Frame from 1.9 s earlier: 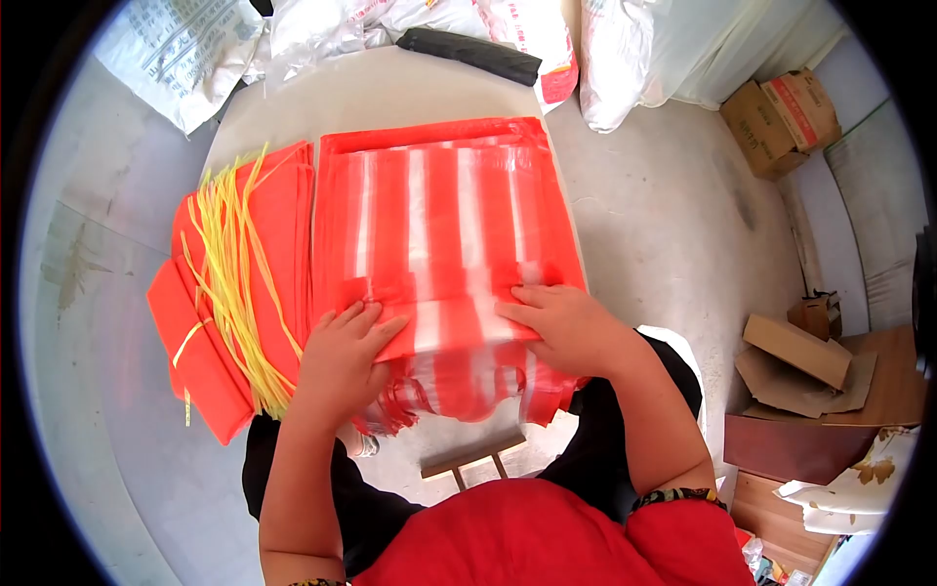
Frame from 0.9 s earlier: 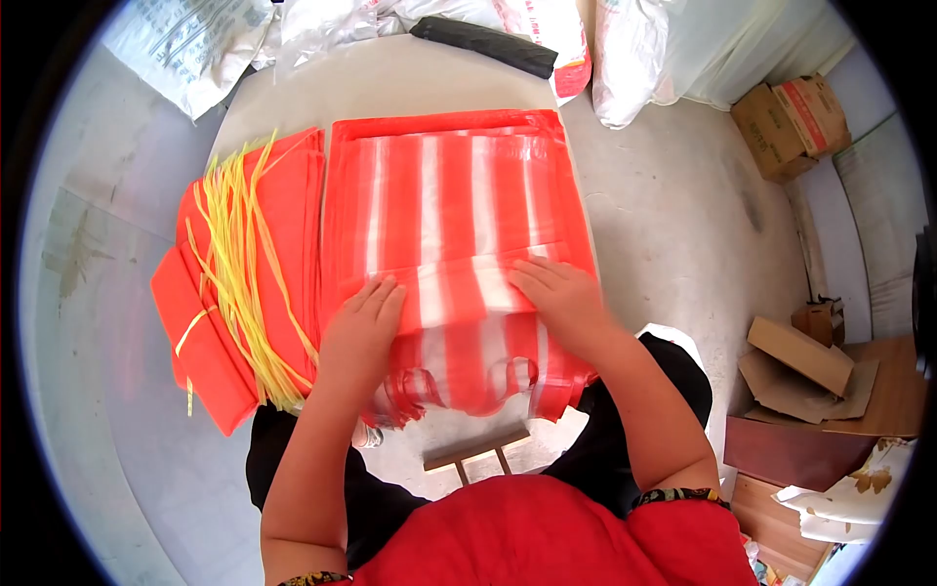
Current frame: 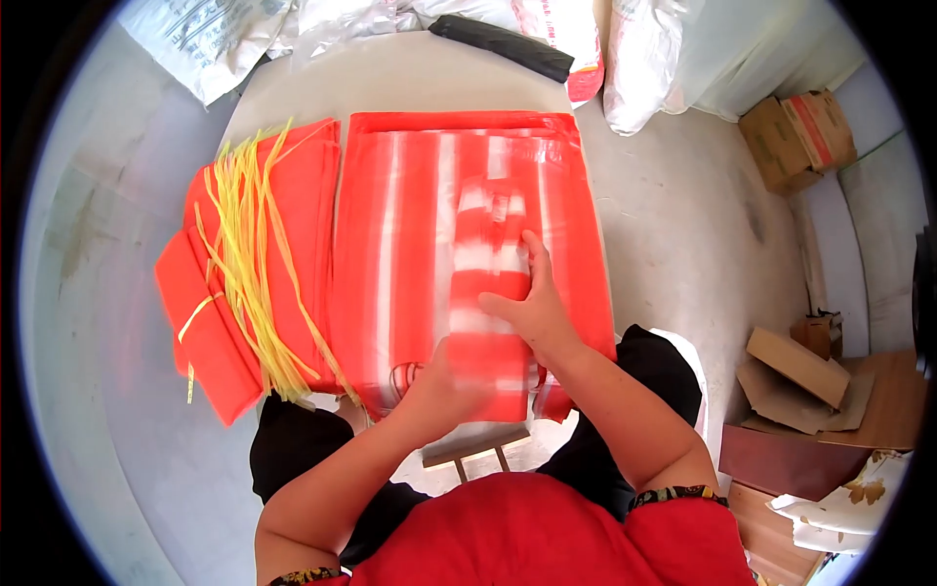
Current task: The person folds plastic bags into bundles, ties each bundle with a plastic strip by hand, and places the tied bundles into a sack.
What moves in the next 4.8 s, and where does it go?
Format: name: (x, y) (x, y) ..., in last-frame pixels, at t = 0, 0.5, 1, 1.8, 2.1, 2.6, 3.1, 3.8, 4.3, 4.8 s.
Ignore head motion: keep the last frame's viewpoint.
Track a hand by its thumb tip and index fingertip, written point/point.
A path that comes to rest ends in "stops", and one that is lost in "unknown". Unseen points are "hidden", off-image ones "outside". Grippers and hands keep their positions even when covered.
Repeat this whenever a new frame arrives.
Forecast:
yellow plastic tying strip: (291, 267) (291, 267) (298, 287) (424, 281) (397, 287) (540, 305) (535, 323) (462, 306) (444, 302) (463, 305)
left hand: (499, 387)/(466, 333) (369, 323)/(362, 304) (310, 310)/(317, 317) (479, 326)/(461, 304) (464, 323)/(445, 293) (477, 334)/(454, 284) (473, 332)/(457, 265) (470, 339)/(445, 297) (460, 348)/(441, 331) (460, 316)/(467, 299)
right hand: (481, 297)/(525, 235) (491, 290)/(530, 230) (496, 290)/(530, 236) (492, 309)/(527, 248) (497, 337)/(512, 262) (543, 306)/(546, 298) (544, 327)/(520, 321) (493, 307)/(483, 298) (474, 309)/(464, 297) (468, 319)/(466, 311)

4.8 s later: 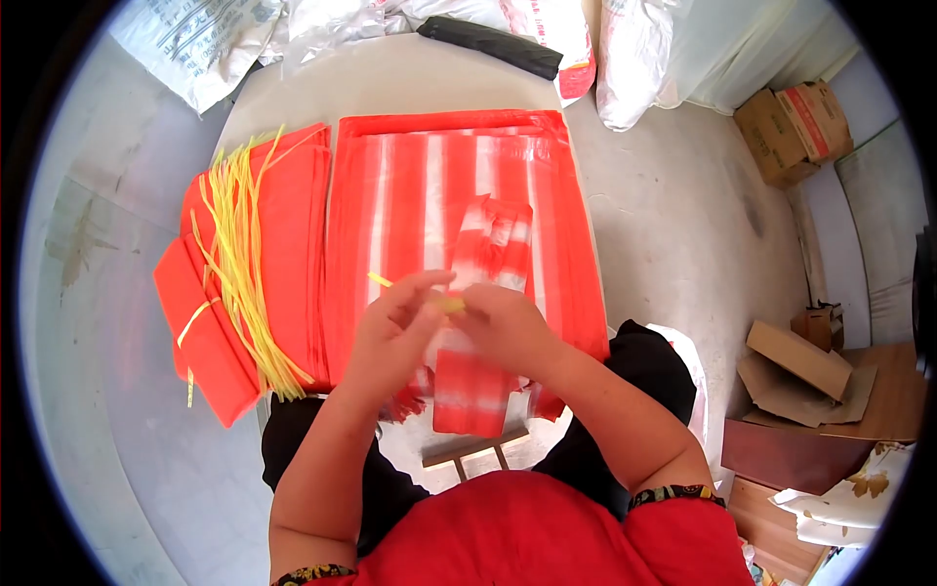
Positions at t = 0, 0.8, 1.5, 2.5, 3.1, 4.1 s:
folded bundle of red and white striped plastic bags: (486, 286) (485, 311) stops
yellow plastic tying strip: (451, 305) (480, 314) (472, 311) (462, 304) (489, 308) (461, 300)
left hand: (446, 315)/(453, 298) (473, 316)/(469, 312) (443, 307)/(427, 309) (445, 317)/(436, 317) (468, 317)/(465, 311) (462, 318)/(459, 315)
right hand: (456, 318)/(454, 311) (495, 319)/(491, 309) (513, 324)/(492, 300) (471, 318)/(493, 328) (467, 315)/(469, 314) (477, 311)/(469, 299)

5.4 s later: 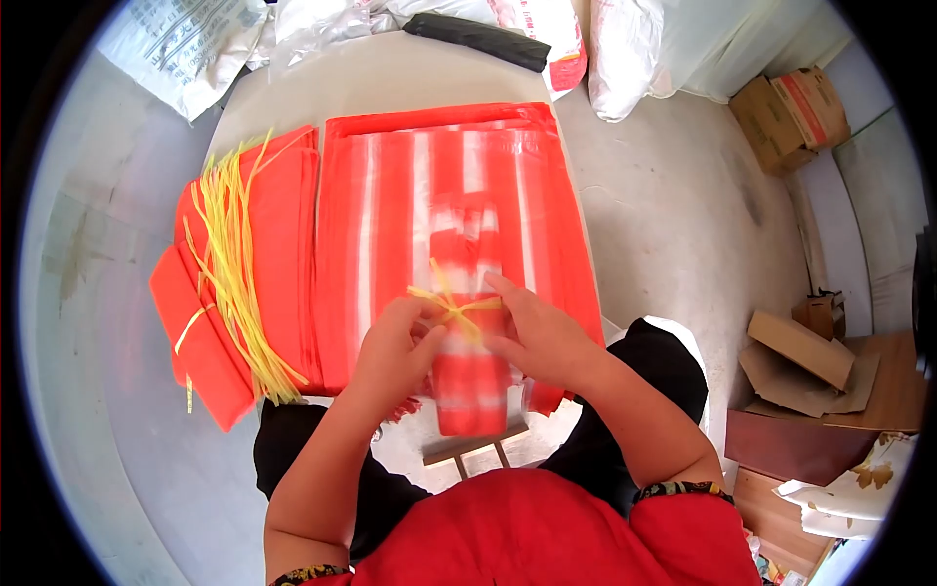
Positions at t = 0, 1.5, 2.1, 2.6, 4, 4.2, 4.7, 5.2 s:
folded bundle of red and white striped plastic bags: (467, 312) (451, 306) (476, 301) (476, 304) (477, 299) (479, 295) (578, 305) (677, 409)
yellow plastic tying strip: (457, 311) (443, 291) (475, 295) (454, 294) (473, 299) (476, 296) (580, 294) (687, 408)
left hand: (439, 327)/(436, 311) (442, 315)/(415, 283) (449, 342)/(427, 288) (443, 344)/(452, 312) (452, 409)/(475, 354) (460, 414)/(479, 355) (498, 471)/(527, 432) (477, 466)/(503, 448)
right hand: (490, 340)/(489, 279) (465, 305)/(450, 280) (515, 285)/(523, 233) (475, 314)/(462, 268) (517, 267)/(517, 231) (514, 314)/(509, 276) (614, 336)/(607, 300) (697, 427)/(696, 410)

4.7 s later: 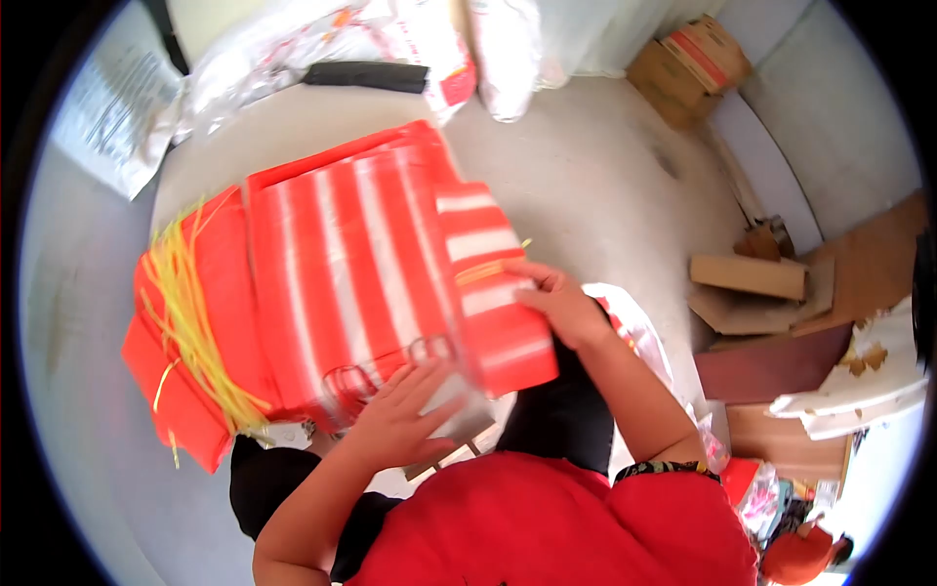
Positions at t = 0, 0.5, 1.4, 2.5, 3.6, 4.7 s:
folded bundle of red and white striped plastic bags: (492, 286) (645, 358) (622, 362) (623, 350) stops
yellow plastic tying strip: (483, 271) (637, 357) (604, 361) (609, 359) (596, 360) hidden
left hand: (448, 443)/(460, 398) (437, 451)/(455, 428) (418, 460)/(422, 431) (396, 479)/(388, 459) (389, 479)/(383, 464) (404, 425)/(405, 406)
right hand: (515, 294)/(503, 266) (652, 370)/(645, 355) (603, 383)/(603, 368) (604, 389)/(608, 382) (598, 408)/(596, 402) (638, 303)/(639, 287)

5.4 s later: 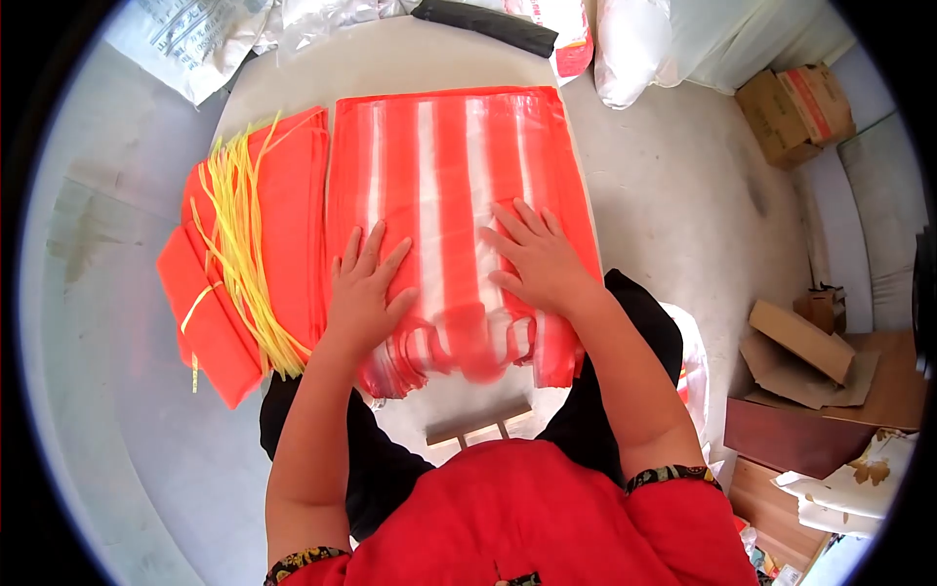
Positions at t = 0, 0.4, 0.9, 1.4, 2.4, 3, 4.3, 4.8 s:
flat red and white striped plastic bags: (452, 220) (448, 230) (440, 226) (436, 239) (430, 242) (441, 235) (455, 229) (458, 226)
left hand: (409, 292)/(405, 243) (403, 289)/(399, 245) (334, 273)/(331, 251) (347, 295)/(339, 265) (356, 313)/(369, 311) (387, 310)/(379, 294) (433, 319)/(448, 300) (433, 329)/(454, 308)
right hand: (495, 275)/(484, 229) (476, 330)/(465, 297) (480, 291)/(476, 283) (486, 298)/(474, 288) (402, 345)/(395, 326) (466, 304)/(468, 286) (564, 281)/(572, 252) (554, 308)/(567, 259)

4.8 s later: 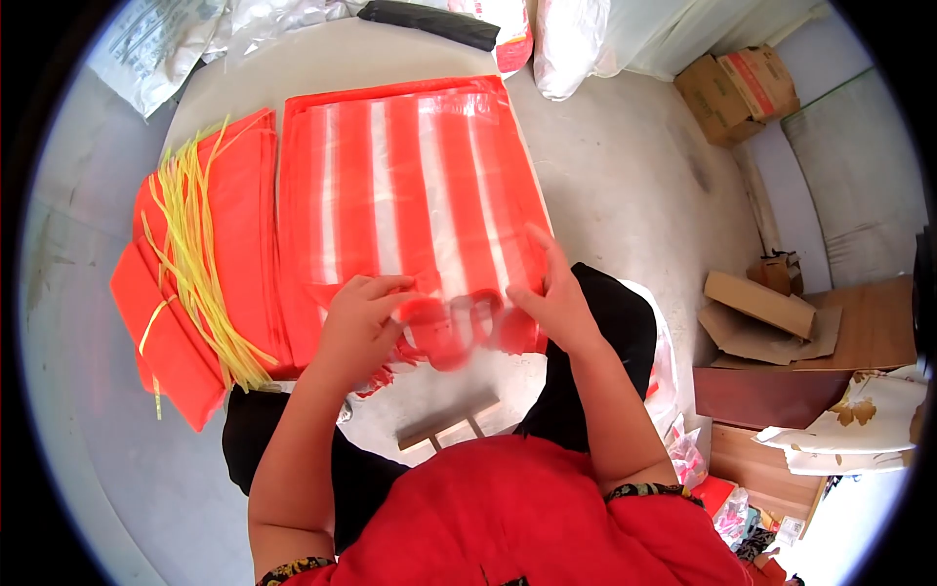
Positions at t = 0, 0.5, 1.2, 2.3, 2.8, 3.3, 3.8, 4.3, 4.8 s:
flat red and white striped plastic bags: (413, 212) (406, 215) (398, 209) (401, 208) (399, 208) (398, 203) (401, 215) (394, 243) (402, 243)
left hand: (397, 317)/(417, 292) (397, 332)/(420, 307) (400, 339)/(417, 313) (414, 303)/(410, 293) (401, 290)/(400, 285) (388, 310)/(403, 280) (344, 307)/(343, 287) (329, 300)/(323, 285) (333, 316)/(330, 292)
right hand: (517, 283)/(524, 234) (481, 294)/(460, 286) (449, 281)/(430, 257) (419, 270)/(413, 264) (436, 324)/(426, 311) (442, 302)/(423, 278) (460, 295)/(448, 280) (450, 263)/(460, 270) (492, 302)/(477, 281)

